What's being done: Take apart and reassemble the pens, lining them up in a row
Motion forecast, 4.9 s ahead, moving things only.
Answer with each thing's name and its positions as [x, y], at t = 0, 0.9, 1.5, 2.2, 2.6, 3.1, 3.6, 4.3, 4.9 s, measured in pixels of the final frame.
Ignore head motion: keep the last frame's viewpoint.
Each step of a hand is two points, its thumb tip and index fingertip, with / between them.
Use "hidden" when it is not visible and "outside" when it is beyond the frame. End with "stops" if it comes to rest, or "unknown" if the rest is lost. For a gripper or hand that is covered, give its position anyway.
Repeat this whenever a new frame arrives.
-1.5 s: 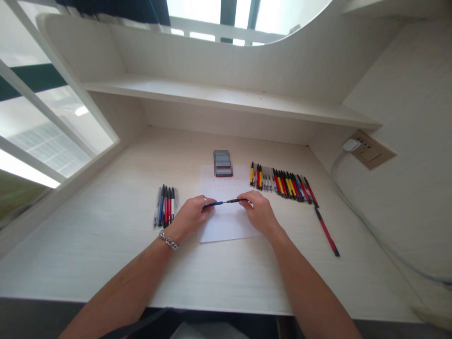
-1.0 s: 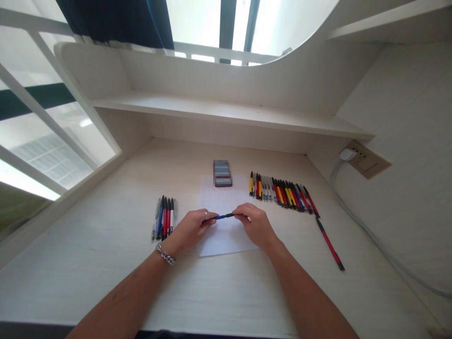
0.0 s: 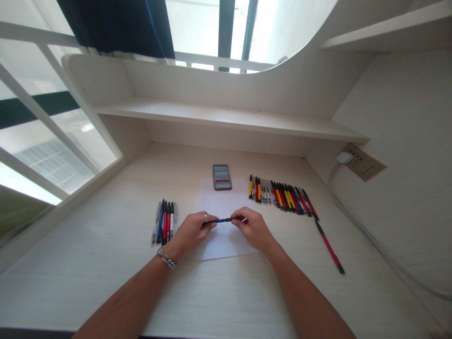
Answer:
blue pen with black grip: [225, 220] [224, 222] [224, 223] [220, 225] [264, 208] [266, 211] [246, 210] [220, 210] [222, 209]
left hand: [215, 225]/[222, 221] [215, 225]/[222, 223] [216, 226]/[222, 223] [219, 227]/[224, 212] [212, 214]/[212, 205] [202, 215]/[208, 207] [201, 222]/[204, 206] [202, 224]/[204, 213] [201, 224]/[204, 212]
right hand: [233, 219]/[231, 219] [232, 220]/[230, 225] [230, 220]/[233, 230] [225, 229]/[217, 224] [271, 194]/[258, 210] [279, 192]/[267, 205] [257, 195]/[241, 207] [207, 211]/[207, 212] [208, 210]/[209, 211]

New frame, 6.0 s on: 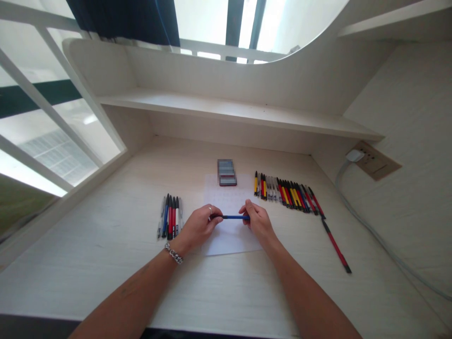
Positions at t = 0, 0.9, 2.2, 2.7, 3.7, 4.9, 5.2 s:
blue pen with black grip: [231, 217] [256, 215] [335, 237] [334, 239] [332, 243] stops
gray translucent pen: [161, 218] [161, 218] [161, 218] [160, 211] [159, 197] [230, 212] [233, 212]
left hand: [222, 219]/[224, 218] [222, 220]/[223, 213] [223, 219]/[222, 214] [175, 204]/[174, 202] [162, 203]/[160, 204] [222, 216]/[224, 206] [229, 215]/[230, 212]
right hand: [247, 201]/[241, 213] [264, 225]/[260, 223] [334, 242]/[334, 240] [306, 230]/[307, 223] [249, 215]/[244, 214] [241, 214]/[238, 210] [244, 213]/[240, 210]

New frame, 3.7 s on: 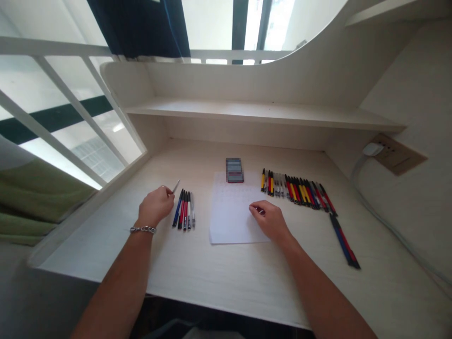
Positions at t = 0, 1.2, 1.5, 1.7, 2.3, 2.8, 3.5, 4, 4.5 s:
gray translucent pen: [174, 190] [237, 206] [239, 205] [241, 203] [240, 204] stops
left hand: [177, 196]/[175, 197] [230, 209]/[231, 200] [236, 207]/[237, 206] [236, 207]/[237, 204] [235, 203]/[234, 210] [237, 205]/[237, 207] [236, 203]/[236, 208] [235, 204]/[236, 211] [237, 209]/[241, 207]

